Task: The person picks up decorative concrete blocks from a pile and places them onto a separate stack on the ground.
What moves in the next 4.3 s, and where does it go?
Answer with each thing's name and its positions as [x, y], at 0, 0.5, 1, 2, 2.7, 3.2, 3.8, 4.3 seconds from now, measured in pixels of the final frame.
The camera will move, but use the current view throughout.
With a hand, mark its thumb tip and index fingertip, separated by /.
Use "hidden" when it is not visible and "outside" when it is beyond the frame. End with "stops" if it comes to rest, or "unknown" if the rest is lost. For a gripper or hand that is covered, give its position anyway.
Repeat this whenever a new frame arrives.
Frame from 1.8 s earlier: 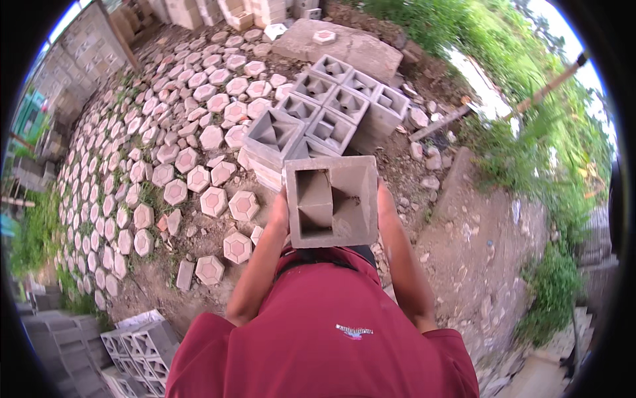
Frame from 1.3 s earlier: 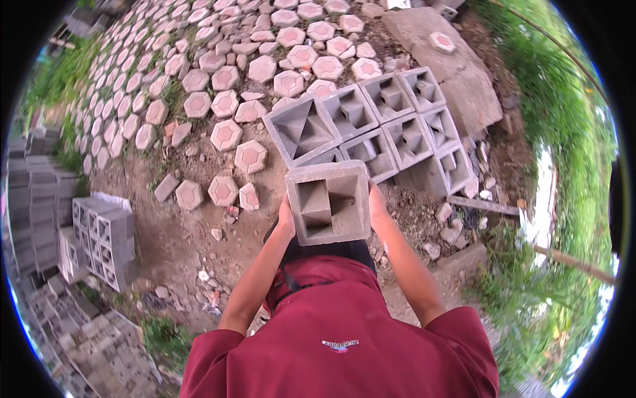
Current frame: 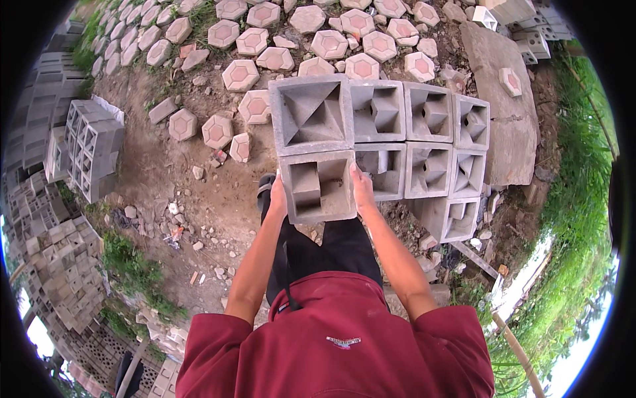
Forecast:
left hand: [279, 172]/[292, 168] [275, 170]/[289, 163] [280, 172]/[280, 163] [188, 290]/[193, 283] [126, 254]/[129, 248] [91, 251]/[92, 245] [80, 249]/[82, 244] [58, 236]/[60, 234]
right hand: [353, 167]/[351, 164] [352, 166]/[348, 162] [351, 173]/[359, 168] [198, 267]/[203, 265] [125, 226]/[130, 225] [83, 226]/[86, 225] [70, 230]/[73, 228] [53, 225]/[55, 220]

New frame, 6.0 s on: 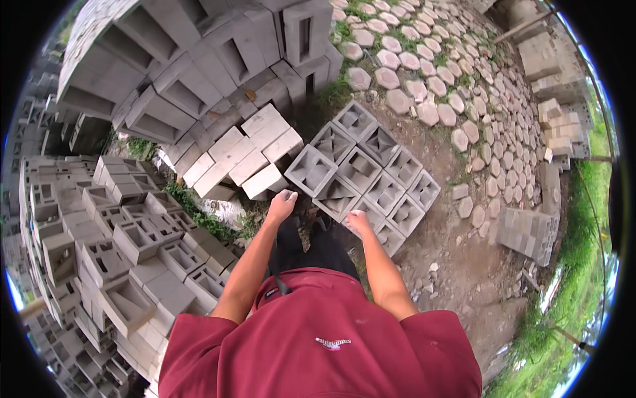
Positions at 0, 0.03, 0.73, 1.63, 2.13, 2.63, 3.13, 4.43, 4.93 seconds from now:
square gray decorative concrete block: [311, 170] [311, 170] [312, 170] [314, 188] [317, 205] [378, 265] [427, 330] [524, 311] [538, 303]
left hand: [296, 192]/[292, 195] [297, 191]/[293, 193] [297, 166]/[288, 157] [294, 165]/[292, 164] [309, 169]/[318, 182] [385, 225]/[383, 237] [447, 296]/[438, 302] [538, 295]/[530, 298] [547, 289]/[541, 293]
right hand: [346, 210]/[346, 213] [347, 212]/[347, 215] [321, 184]/[335, 182] [355, 189]/[351, 199] [359, 222]/[339, 211] [405, 303]/[396, 281] [426, 361]/[428, 343] [516, 329]/[517, 320] [536, 317]/[534, 309]

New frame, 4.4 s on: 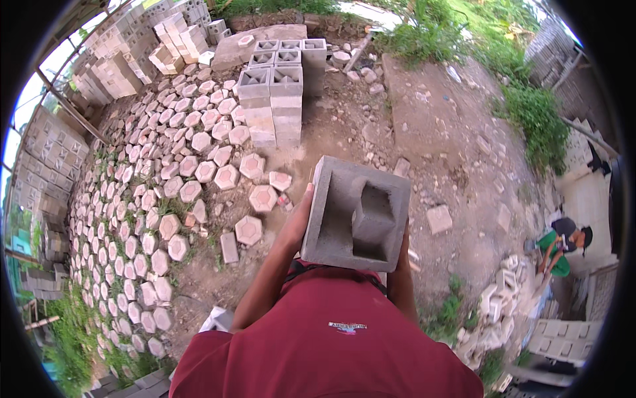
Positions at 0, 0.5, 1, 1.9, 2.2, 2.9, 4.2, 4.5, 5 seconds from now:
square gray decorative concrete block: [357, 214] [365, 90] [335, 42] [295, 41] [289, 50] [287, 65] stops
left hand: [308, 188]/[328, 191] [331, 83]/[344, 91] [312, 39]/[321, 48] [278, 53]/[281, 60] [295, 62]/[291, 60] [299, 74]/[293, 73] [303, 80]/[295, 82] [296, 72]/[296, 78] [294, 72]/[296, 77]
right hand: [408, 215]/[388, 204] [399, 88]/[383, 93] [354, 45]/[354, 49] [302, 35]/[301, 39] [294, 48]/[295, 49] [285, 61]/[284, 63] [287, 62]/[290, 72] [295, 61]/[291, 66] [297, 65]/[293, 68]

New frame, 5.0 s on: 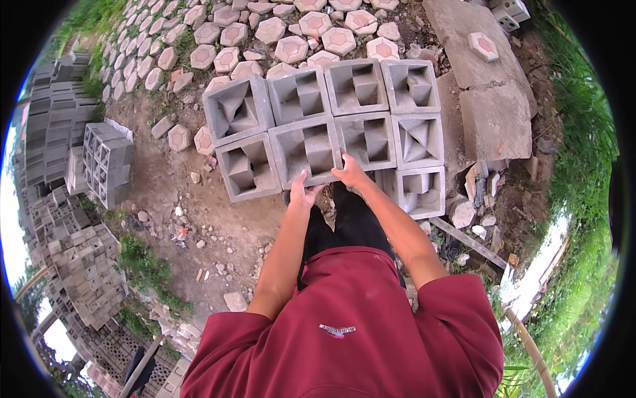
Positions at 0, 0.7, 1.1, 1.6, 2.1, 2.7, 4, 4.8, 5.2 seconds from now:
left hand: [304, 169]/[308, 170] [300, 170]/[304, 172] [297, 176]/[303, 177] [261, 190]/[284, 166] [266, 188]/[286, 184] [270, 222]/[283, 212] [239, 184]/[235, 185] [251, 177]/[245, 164] [255, 175]/[251, 165]
right hand: [333, 169]/[338, 158] [329, 170]/[338, 156] [330, 175]/[339, 156] [348, 165]/[337, 166] [362, 162]/[349, 169] [343, 187]/[339, 187] [280, 174]/[289, 162] [274, 180]/[297, 163] [268, 180]/[297, 163]

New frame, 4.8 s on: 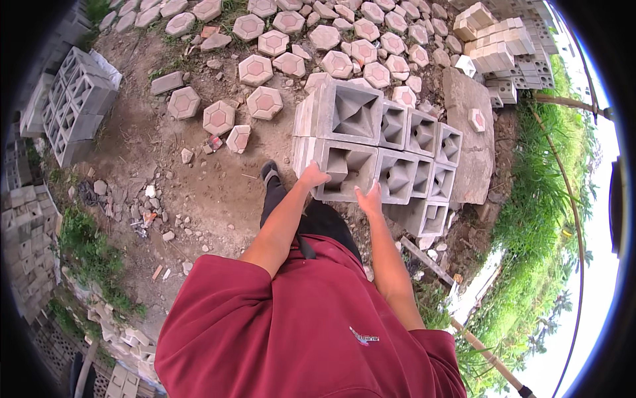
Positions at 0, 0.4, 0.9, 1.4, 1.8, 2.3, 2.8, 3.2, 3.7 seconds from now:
square gray-brown decorative concrete block: [348, 171] [346, 172] [345, 172] [338, 171] [342, 171] [333, 169] stops
left hand: [329, 178]/[312, 162] [328, 177]/[315, 165] [325, 176]/[318, 165] [326, 161]/[317, 158] [323, 154]/[315, 158] [294, 173]/[293, 175] [335, 192]/[346, 180] [329, 195]/[342, 172] [327, 196]/[337, 185]
right hand: [356, 188]/[377, 179] [354, 186]/[377, 179] [358, 185]/[379, 178] [356, 172]/[375, 172] [372, 175]/[376, 178] [409, 192]/[393, 195] [407, 199]/[388, 189] stops

